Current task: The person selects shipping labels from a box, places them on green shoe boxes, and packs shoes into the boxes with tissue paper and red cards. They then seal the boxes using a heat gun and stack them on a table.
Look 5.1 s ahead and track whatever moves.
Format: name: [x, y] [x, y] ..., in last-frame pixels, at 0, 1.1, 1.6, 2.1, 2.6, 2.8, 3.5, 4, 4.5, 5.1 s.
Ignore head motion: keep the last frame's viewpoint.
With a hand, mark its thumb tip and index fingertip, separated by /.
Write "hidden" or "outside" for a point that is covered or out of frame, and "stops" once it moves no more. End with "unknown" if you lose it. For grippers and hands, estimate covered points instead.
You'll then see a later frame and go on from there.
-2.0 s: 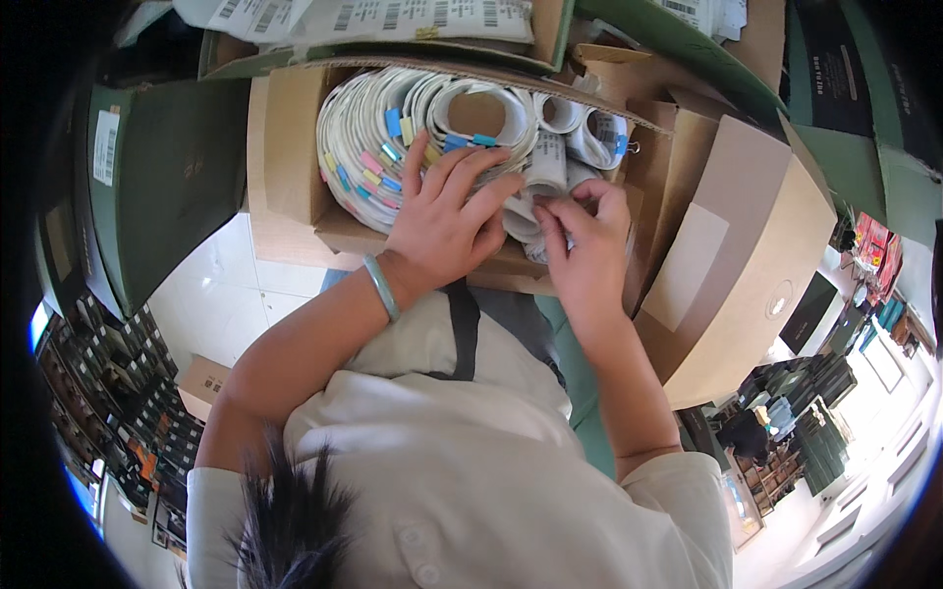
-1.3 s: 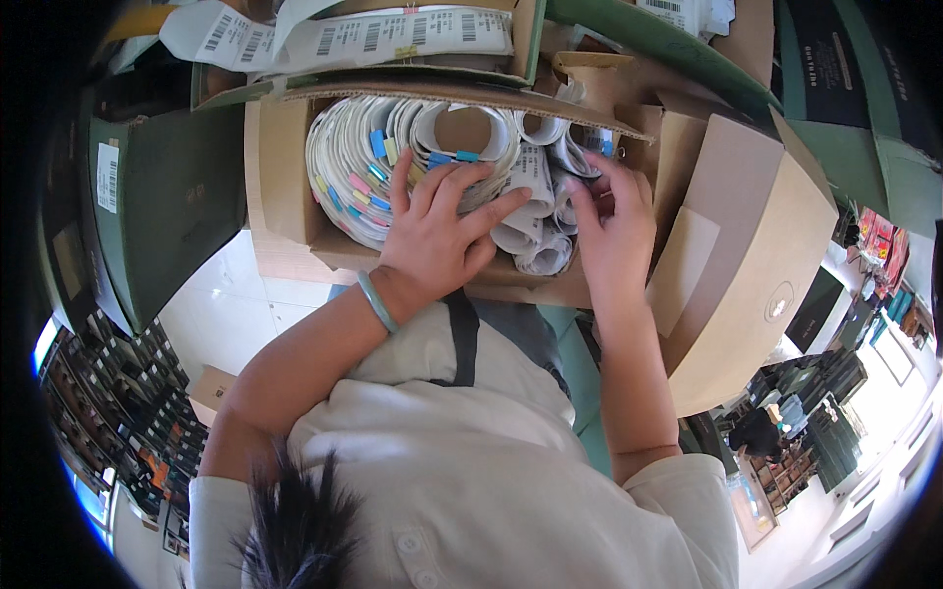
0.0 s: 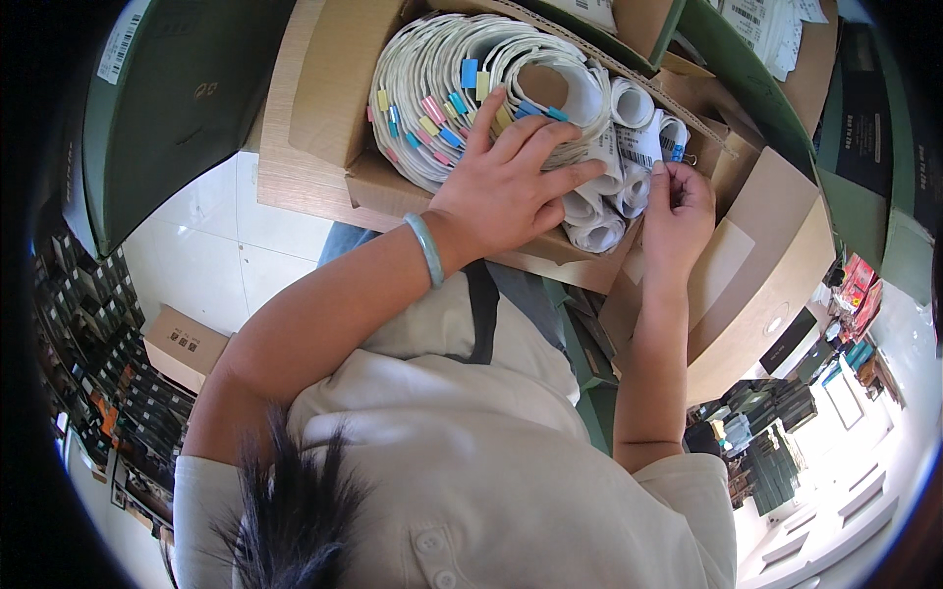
small roll of barcode labels: [654, 141] [656, 130] [655, 117] [643, 139] [665, 137] [661, 138] [675, 183] [527, 183] [343, 228] [226, 267]
blue binder clip: [676, 152] [667, 147] hidden hidden hidden hidden hidden hidden [419, 268] [282, 278]
left hand: [552, 192]/[601, 167] [547, 189]/[597, 168] [544, 178]/[595, 159] [555, 191]/[601, 167] [563, 195]/[606, 168] [562, 192]/[604, 168] [562, 187]/[601, 153] [467, 214]/[404, 138] [355, 316]/[343, 273] [233, 336]/[250, 267]
right hand: [658, 167]/[663, 170] [642, 162]/[649, 155] [642, 134]/[655, 143] [667, 122]/[659, 139] [647, 159]/[664, 149] [658, 162]/[668, 156] [689, 234]/[695, 229] [601, 228]/[586, 209] [449, 259]/[437, 211] [284, 292]/[297, 269]

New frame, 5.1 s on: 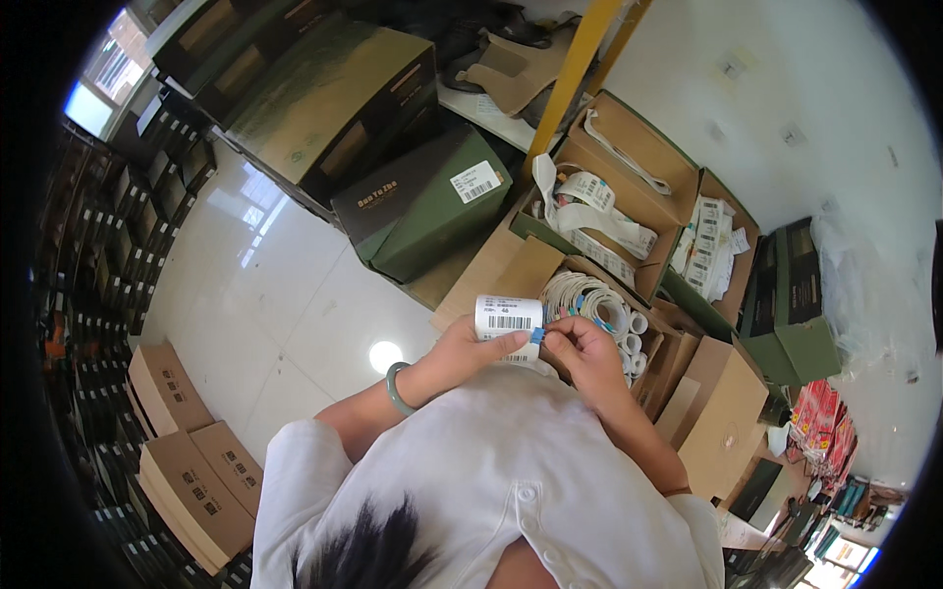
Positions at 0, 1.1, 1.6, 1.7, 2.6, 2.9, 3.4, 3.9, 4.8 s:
small roll of barcode labels: [508, 322] [538, 317] [554, 329] [560, 328] [574, 331] [576, 326] [588, 322] [583, 317] [564, 329]
left hand: [523, 340]/[530, 325] [536, 298]/[563, 294] [541, 381]/[561, 357] [540, 378]/[561, 352] [552, 349]/[570, 338] [552, 345]/[567, 335] [554, 334]/[571, 321] [570, 362]/[586, 328] [550, 382]/[547, 388]
right hand: [546, 336]/[543, 335] [586, 331]/[597, 318] [577, 331]/[563, 325] [578, 332]/[573, 316] [608, 321]/[605, 300] [588, 353]/[596, 325] [602, 355]/[612, 329] [584, 344]/[606, 320] [585, 343]/[595, 313]

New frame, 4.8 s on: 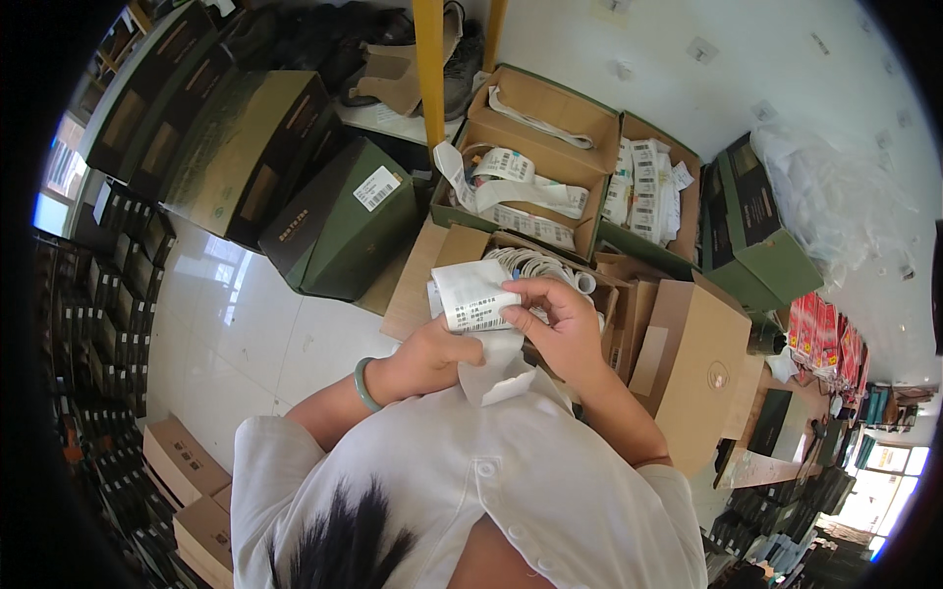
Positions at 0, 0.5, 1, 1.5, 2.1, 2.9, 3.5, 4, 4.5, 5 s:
small roll of barcode labels: [479, 306] [482, 307] [486, 320] [493, 330] [500, 319] [480, 278] [430, 286] [404, 305] [415, 309] [426, 297]
single barcode sticker: hidden hidden hidden [503, 324] [523, 351] [576, 249] [523, 243] [558, 249] [553, 242] [568, 236]
left hand: [482, 363]/[477, 368] [474, 361]/[472, 371] [487, 364]/[470, 370] [482, 357]/[467, 370] [480, 367]/[462, 378] [478, 303]/[444, 237] [415, 292]/[445, 277] [385, 297]/[406, 266] [432, 322]/[433, 279] [445, 313]/[447, 277]
right hand: [505, 316]/[506, 284] [511, 316]/[514, 314] [515, 327]/[520, 331] [528, 305]/[530, 309] [538, 333]/[546, 338] [494, 315]/[547, 266] [449, 333]/[490, 267] [526, 299]/[546, 259] [525, 298]/[542, 257] [514, 314]/[554, 258]

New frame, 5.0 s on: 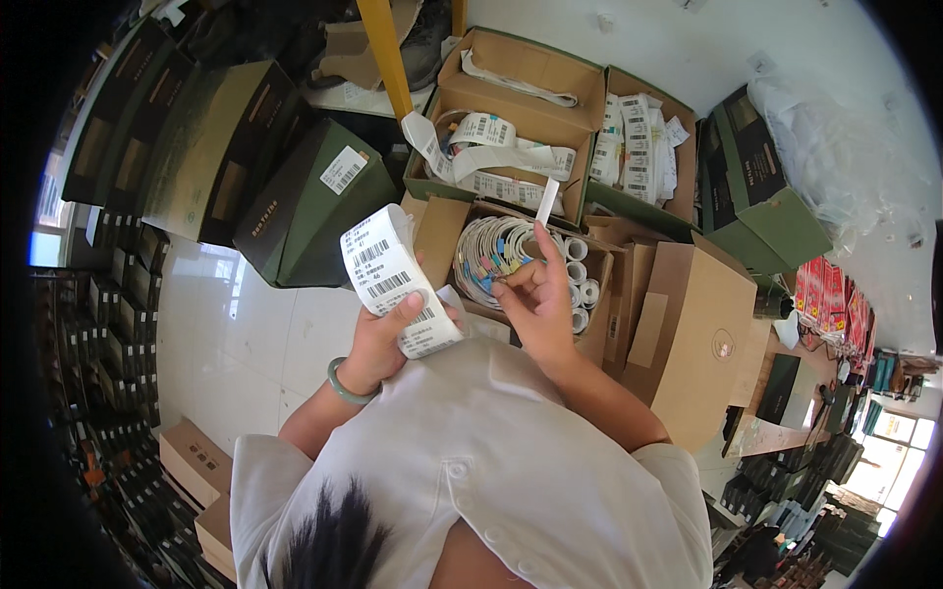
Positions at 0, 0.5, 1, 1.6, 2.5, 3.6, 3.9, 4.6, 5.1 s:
small roll of barcode labels: [395, 280] [405, 261] [409, 265] [415, 270] [472, 322] [535, 328] [531, 337] [563, 301] [608, 305]
blue binder clip: [498, 284] [454, 293] [463, 301] [456, 305] [453, 321] [538, 336] [547, 354] [564, 302] [631, 306]
single barcode sticker: [548, 202] [519, 198] [514, 204] [510, 209] [560, 246] [612, 251] [599, 250] [634, 242] [692, 256]
left hand: [415, 297]/[419, 256] [442, 300]/[439, 267] [443, 307]/[442, 277] [430, 297]/[424, 260] [484, 346]/[470, 288] [518, 326]/[523, 288] [532, 332]/[530, 306] [545, 341]/[552, 279] [571, 321]/[586, 279]
right hand: [495, 289]/[534, 226] [462, 306]/[510, 230] [472, 317]/[513, 236] [466, 316]/[507, 235] [490, 362]/[552, 267] [525, 356]/[604, 271] [512, 365]/[595, 275] [527, 327]/[618, 262] [604, 318]/[669, 269]

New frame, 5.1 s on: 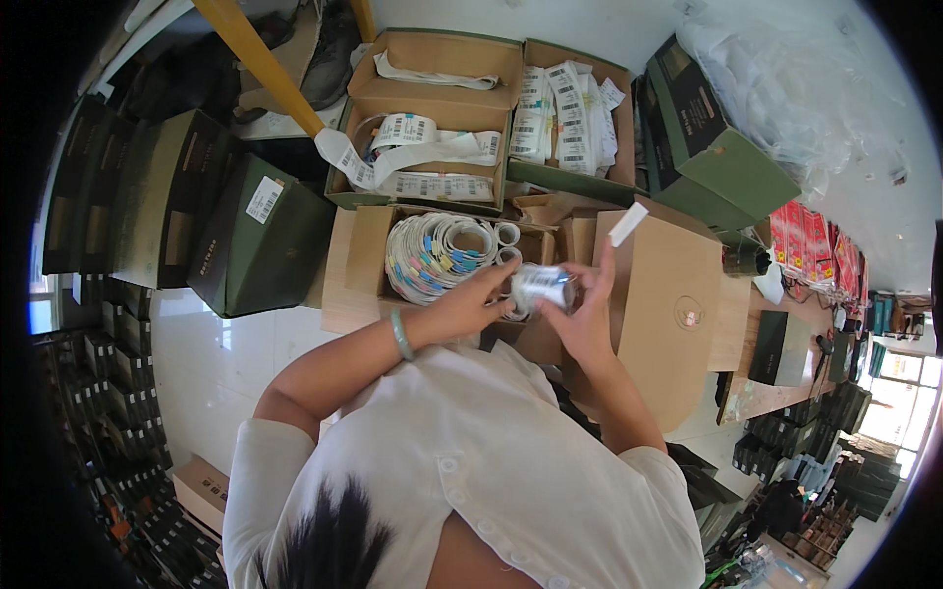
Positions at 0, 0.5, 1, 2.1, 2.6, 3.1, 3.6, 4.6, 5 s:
small roll of barcode labels: [542, 289] [544, 239] [533, 252] [528, 245] [528, 245] [528, 245] hidden hidden hidden
blue binder clip: [566, 287] [550, 233] [535, 253] hidden hidden hidden hidden hidden hidden
single barcode sticker: [628, 224] [615, 194] [581, 199] hidden hidden hidden hidden hidden outside
green shoe box with white label: [259, 236] [259, 236] [259, 236] [256, 227] [261, 249] [241, 404] [351, 501] outside outside
left hand: [507, 311]/[519, 265] [496, 283]/[517, 261] [498, 284]/[517, 263] [274, 266]/[230, 202] [266, 274]/[233, 206] [244, 419]/[201, 382] [322, 494]/[345, 484] outside outside/[590, 567]
right hand: [539, 304]/[604, 242] [536, 245]/[592, 203] [529, 261]/[565, 213] unknown

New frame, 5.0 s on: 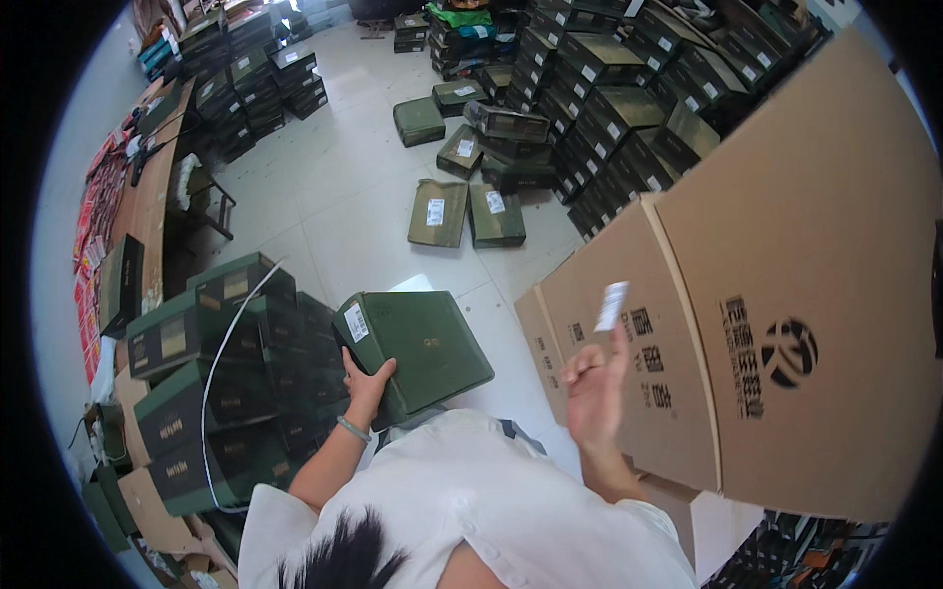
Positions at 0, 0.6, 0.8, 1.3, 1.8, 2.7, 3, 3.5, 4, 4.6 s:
single barcode sticker: [611, 306] [595, 213] [590, 196] [463, 123] [323, 79] [184, 141] [135, 188] [109, 253] [110, 248] [79, 228]
green shoe box with white label: [414, 348] [510, 205] [519, 187] [519, 187] hidden hidden hidden hidden hidden hidden
olive green shoe box: [121, 284] [121, 284] [121, 284] [121, 284] [121, 284] [121, 284] [121, 284] [124, 292] [127, 287] [115, 247]
left hand: [393, 364]/[343, 347] [491, 208]/[447, 210] [478, 226]/[441, 224] [359, 267]/[344, 272] [288, 217]/[283, 230] [168, 274]/[165, 288] [122, 287]/[114, 299] [132, 324]/[137, 345] [133, 335]/[145, 345] [128, 306]/[134, 319]
right hand: [620, 368]/[618, 325] [578, 239]/[595, 226] [575, 220]/[589, 209] [458, 147]/[468, 135] [319, 106]/[325, 92] [192, 141]/[190, 147] [138, 192]/[139, 197] [116, 264]/[114, 263] [119, 255]/[113, 249] [92, 242]/[83, 232]

